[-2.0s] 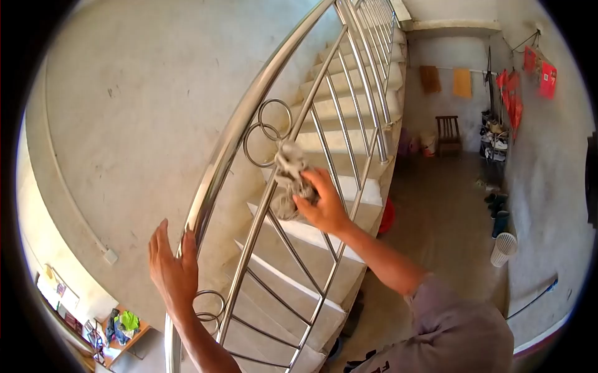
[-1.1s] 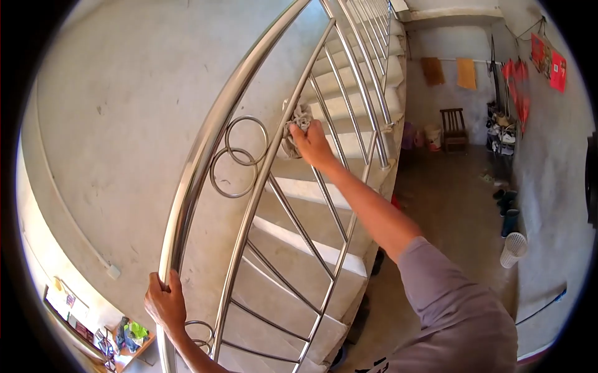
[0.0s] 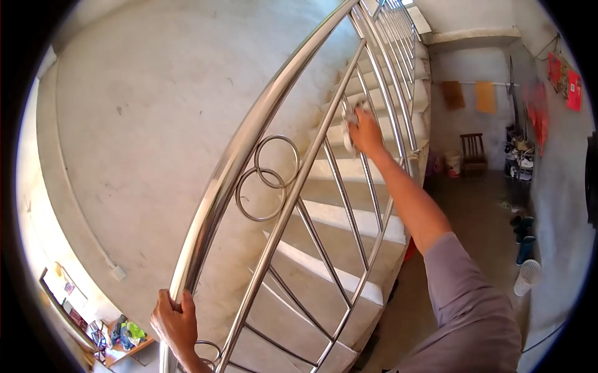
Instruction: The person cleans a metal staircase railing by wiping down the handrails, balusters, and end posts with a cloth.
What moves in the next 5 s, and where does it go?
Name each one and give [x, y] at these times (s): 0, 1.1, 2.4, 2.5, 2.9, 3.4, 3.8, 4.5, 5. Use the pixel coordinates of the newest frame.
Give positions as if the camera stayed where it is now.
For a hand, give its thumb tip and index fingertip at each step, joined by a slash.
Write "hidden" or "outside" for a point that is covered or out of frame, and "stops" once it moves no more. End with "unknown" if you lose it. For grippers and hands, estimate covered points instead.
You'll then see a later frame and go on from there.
grey cleaning cloth: [351, 122] [342, 93] [313, 155] [314, 152] [234, 147] [261, 96] [325, 53] [376, 148] [375, 138]
left hand: [184, 293]/[174, 306] [151, 299]/[160, 314] [167, 289]/[175, 307] [167, 288]/[175, 307] [169, 288]/[176, 304] [169, 288]/[176, 303] [166, 291]/[172, 309] [150, 300]/[154, 307] [150, 300]/[153, 305]
right hand: [351, 124]/[354, 112] [340, 101]/[340, 92] [317, 180]/[304, 164] [318, 168]/[307, 152] [247, 180]/[238, 164] [254, 119]/[254, 109] [332, 61]/[335, 52] [376, 147]/[380, 138] [375, 136]/[378, 127]

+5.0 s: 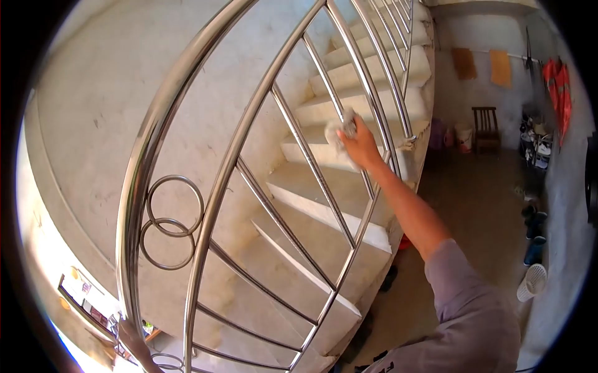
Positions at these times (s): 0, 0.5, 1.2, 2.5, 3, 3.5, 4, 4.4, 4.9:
grey cleaning cloth: [340, 133] [352, 20] [391, 131] [341, 283] [310, 352] [276, 361] [229, 325] [298, 343] [176, 291]
right hand: [339, 131]/[347, 117] [345, 30]/[359, 18] [378, 146]/[388, 129] [330, 289]/[336, 275] [302, 348]/[309, 338] [272, 348]/[272, 348] [228, 326]/[226, 313] [296, 347]/[297, 335] [190, 310]/[169, 298]

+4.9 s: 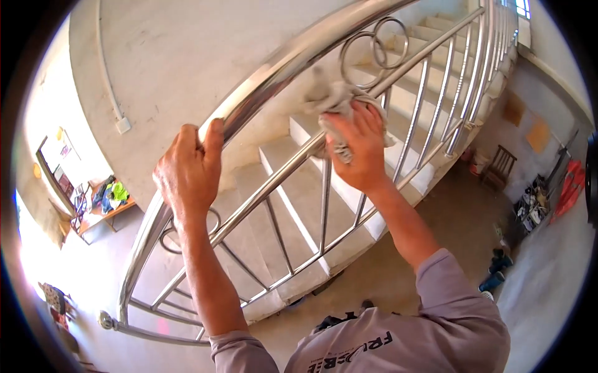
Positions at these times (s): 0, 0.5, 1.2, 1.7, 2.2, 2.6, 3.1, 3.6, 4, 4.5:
grey cleaning cloth: [344, 110] [269, 167] [458, 63] [387, 76] [413, 49] [430, 36] [460, 20] [489, 16] [491, 21] outside
left hand: [219, 121]/[197, 152] [217, 127]/[195, 156] [216, 126]/[195, 153] [211, 125]/[195, 153] [215, 128]/[196, 154] [212, 130]/[200, 146] [147, 153]/[153, 154] [152, 105]/[163, 131] outside/[348, 17] outside/[338, 18]
right hand: [333, 141]/[330, 114] [283, 191]/[266, 181] [455, 74]/[462, 49] [386, 116]/[392, 87] [422, 71]/[414, 47] [437, 58]/[429, 36] [461, 19]/[460, 15] [482, 26]/[487, 18] [487, 27]/[486, 23] outside

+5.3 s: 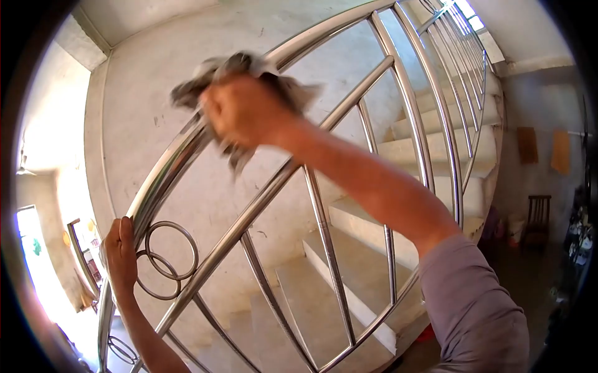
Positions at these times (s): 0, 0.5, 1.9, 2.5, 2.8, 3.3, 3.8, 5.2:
grey cleaning cloth: [241, 84] [265, 60] [400, 105] [420, 220] [424, 268] [435, 241] [405, 100] [444, 135]
left hand: [124, 216]/[128, 239] [124, 217]/[128, 235] [111, 222]/[116, 221] [111, 228]/[106, 217] [107, 225]/[104, 221] [106, 226]/[105, 222] [108, 228]/[105, 219] [90, 216]/[90, 210]
right hand: [206, 104]/[222, 110] [245, 82]/[241, 78] [402, 84]/[394, 92] [424, 210]/[424, 199] [428, 262]/[431, 254] [430, 252]/[437, 235] [402, 120]/[406, 94] [438, 127]/[449, 113]

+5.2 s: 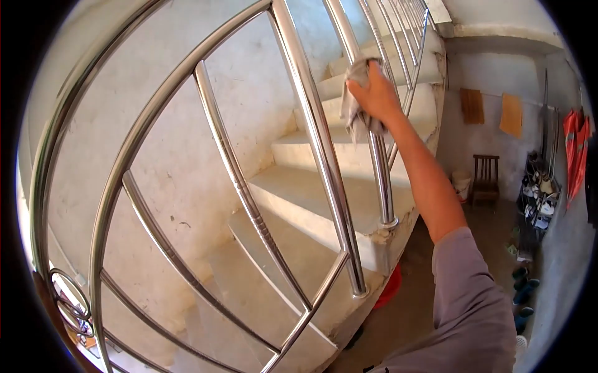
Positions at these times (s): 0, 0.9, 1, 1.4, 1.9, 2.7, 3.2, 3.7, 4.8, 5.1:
grey cleaning cloth: [360, 95] [356, 89] [360, 107] [394, 195] [398, 127] [367, 43] outside outside outside outside
right hand: [349, 85]/[367, 66] [349, 68]/[339, 71] [350, 87]/[358, 76] [379, 204]/[394, 180] [403, 118]/[402, 116] [364, 22]/[373, 19] outside outside outside outside

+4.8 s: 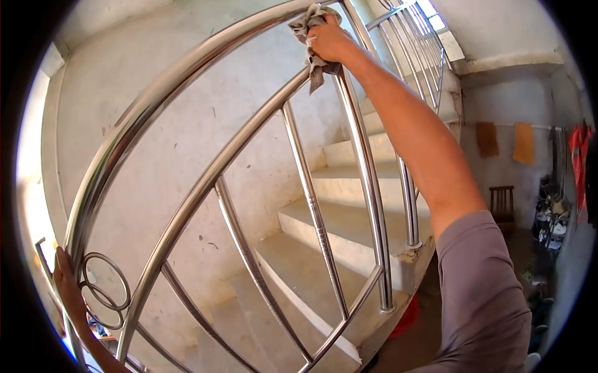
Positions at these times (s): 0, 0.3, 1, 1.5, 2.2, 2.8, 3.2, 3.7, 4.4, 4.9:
grey cleaning cloth: [316, 39] [331, 37] [321, 28] [327, 39] [351, 130] [372, 231] [381, 183] [309, 76] [216, 192] [96, 229]
left hand: [58, 254]/[60, 246] [61, 256]/[60, 247] [60, 260]/[66, 267] [60, 255]/[65, 260] [62, 249]/[73, 256] [62, 249]/[72, 261] [64, 252]/[73, 261] [63, 253]/[71, 266] [63, 252]/[72, 262] [62, 251]/[71, 260]
right hand: [311, 41]/[307, 37] [319, 42]/[324, 19] [309, 10]/[309, 16] [318, 22]/[309, 31] [343, 105]/[339, 114] [366, 223]/[372, 214] [382, 170]/[388, 157] [289, 56]/[306, 57] [180, 163]/[207, 163] [87, 203]/[102, 201]

